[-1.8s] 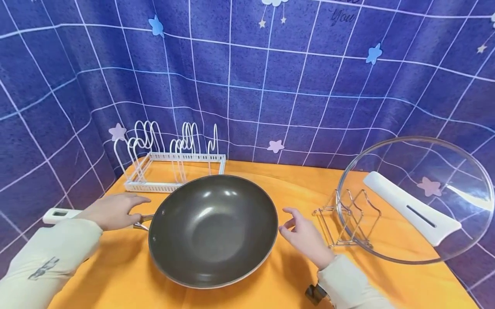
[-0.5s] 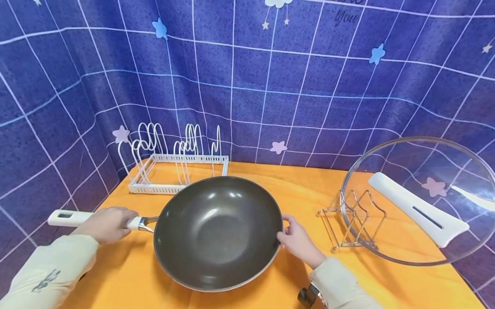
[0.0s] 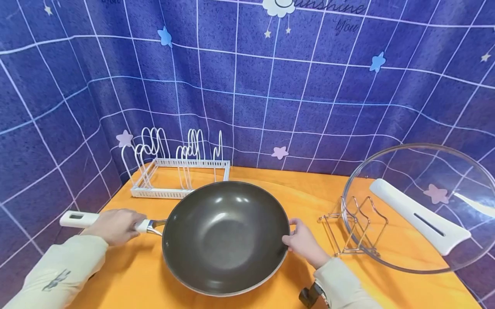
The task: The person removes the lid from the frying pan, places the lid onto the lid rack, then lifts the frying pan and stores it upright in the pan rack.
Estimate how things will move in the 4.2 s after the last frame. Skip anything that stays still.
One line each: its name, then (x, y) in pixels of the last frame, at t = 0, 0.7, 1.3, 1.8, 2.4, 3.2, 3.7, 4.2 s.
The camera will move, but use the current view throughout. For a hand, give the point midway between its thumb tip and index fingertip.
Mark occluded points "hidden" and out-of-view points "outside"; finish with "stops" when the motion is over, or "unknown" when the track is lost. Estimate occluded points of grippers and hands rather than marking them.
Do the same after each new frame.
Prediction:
white frying pan with dark interior: (225, 238) (243, 226) (244, 228) (244, 226) (256, 214) (262, 212) (267, 200) (267, 202)
left hand: (134, 231) (157, 227) (145, 229) (122, 231) (139, 227) (150, 229) (164, 239) (168, 246)
right hand: (280, 231) (293, 213) (296, 222) (295, 230) (305, 216) (306, 230) (313, 204) (313, 209)

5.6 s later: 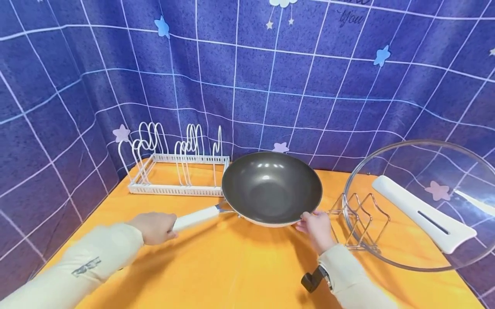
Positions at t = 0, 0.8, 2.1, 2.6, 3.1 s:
white frying pan with dark interior: (271, 189) (269, 180) stops
left hand: (170, 235) (225, 259) (261, 233) unknown
right hand: (298, 214) (295, 201) (243, 262) (237, 258) (239, 264)

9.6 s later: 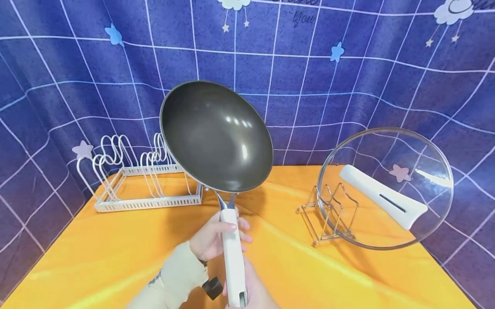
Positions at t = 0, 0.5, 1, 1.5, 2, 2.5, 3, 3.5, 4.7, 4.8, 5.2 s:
white frying pan with dark interior: (217, 139) (210, 140) (196, 132) (194, 127) (200, 124) (207, 114) (190, 103) (172, 102) (147, 104) (149, 107) (163, 113)
left hand: (232, 223) (230, 228) (227, 226) (228, 221) (224, 222) (224, 216) (215, 209) (195, 211) (180, 195) (180, 197) (183, 200)
right hand: (222, 277) (224, 276) (218, 279) (223, 277) (213, 281) (208, 273) (200, 279) (181, 293) (170, 256) (169, 257) (170, 260)

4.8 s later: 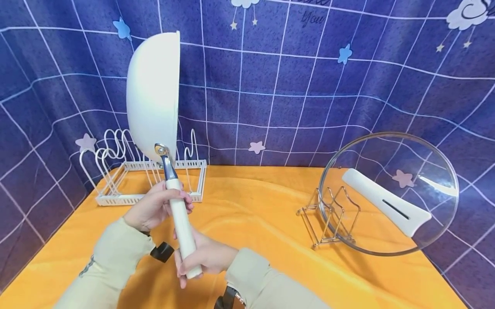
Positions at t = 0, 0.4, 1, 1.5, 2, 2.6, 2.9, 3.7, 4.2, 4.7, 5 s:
white frying pan with dark interior: (154, 103) (168, 110) (176, 119) (175, 124) (180, 134) (179, 134) (178, 134) (180, 138) (182, 142) (182, 143) (183, 147)
left hand: (183, 195) (185, 198) (195, 204) (195, 203) (196, 207) (195, 209) (195, 209) (194, 214) (194, 218) stops
right hand: (170, 254) (171, 257) (182, 261) (182, 260) (182, 265) (181, 268) (181, 268) (181, 271) (181, 272) (183, 276) (185, 276)

